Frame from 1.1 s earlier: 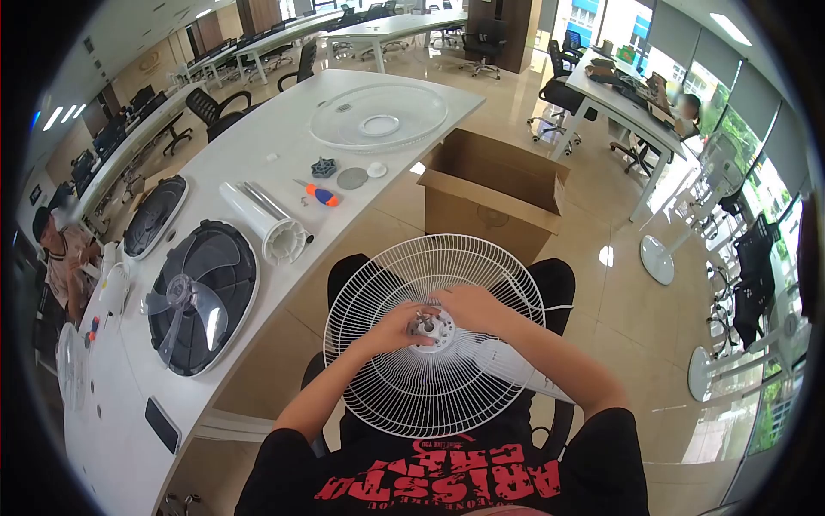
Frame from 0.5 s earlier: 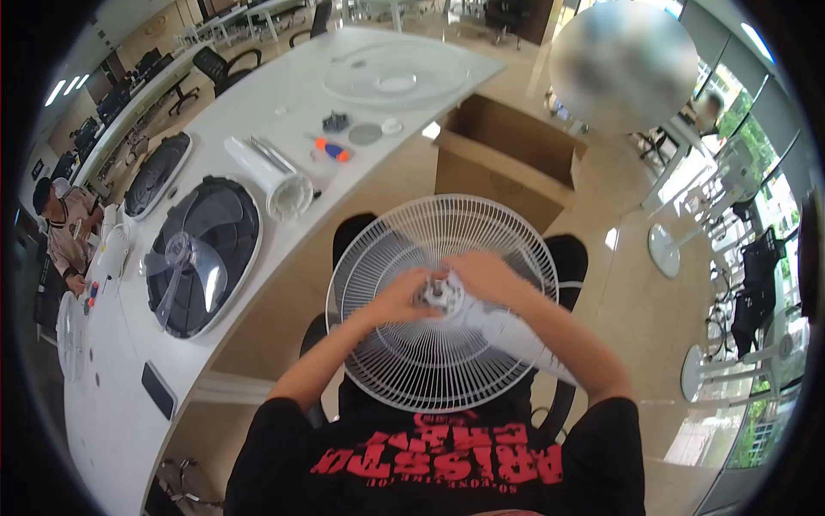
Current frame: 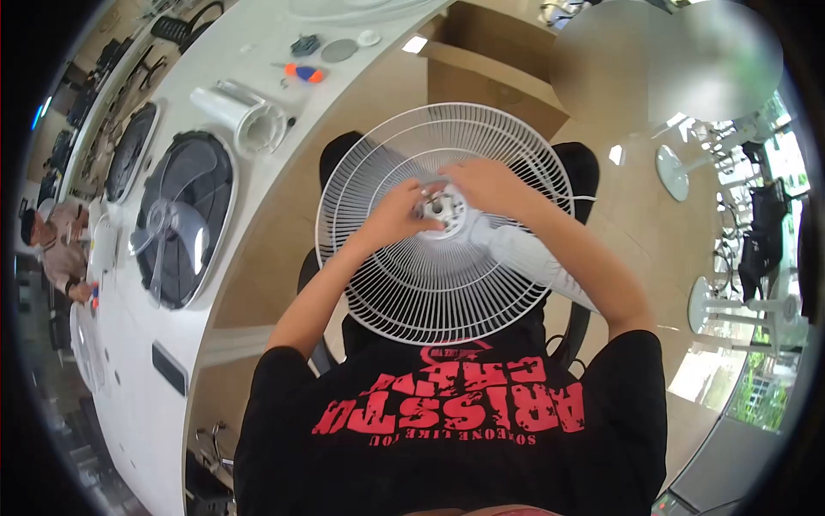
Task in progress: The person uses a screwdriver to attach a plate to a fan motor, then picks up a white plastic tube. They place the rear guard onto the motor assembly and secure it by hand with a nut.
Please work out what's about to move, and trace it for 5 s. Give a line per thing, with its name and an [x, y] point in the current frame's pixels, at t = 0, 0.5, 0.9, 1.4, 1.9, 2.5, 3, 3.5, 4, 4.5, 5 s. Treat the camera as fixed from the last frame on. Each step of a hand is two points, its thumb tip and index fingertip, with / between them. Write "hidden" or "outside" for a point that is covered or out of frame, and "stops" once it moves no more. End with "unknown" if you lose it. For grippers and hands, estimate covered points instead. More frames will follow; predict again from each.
left hand: [436, 231]/[442, 188] [450, 219]/[427, 196] [439, 233]/[435, 201] [446, 222]/[431, 188] [447, 215]/[424, 192] [421, 232]/[415, 189] [430, 234]/[428, 188] [430, 234]/[434, 199] stops
right hand: [460, 189]/[442, 175] [460, 195]/[445, 179] [457, 193]/[440, 176] [457, 187]/[441, 173] [450, 185]/[435, 175] [455, 186]/[440, 172] [522, 360]/[500, 343] unknown

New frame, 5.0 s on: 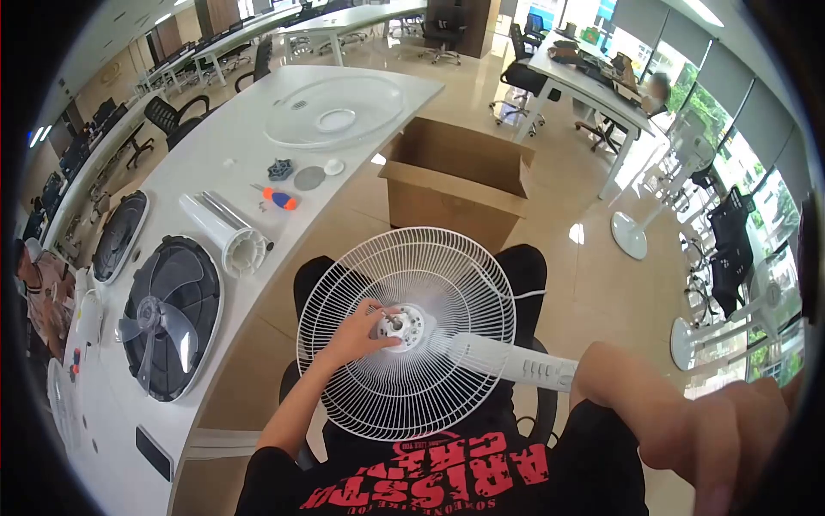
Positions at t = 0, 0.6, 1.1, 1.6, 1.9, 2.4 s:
white plastic guard nut: [393, 325] [393, 326] [393, 327] [391, 328] [390, 324] [348, 298]
left hand: [397, 344]/[396, 312] [396, 348]/[396, 317] [394, 350]/[392, 294] [401, 350]/[393, 291] [403, 339]/[392, 288] [360, 313]/[355, 281]

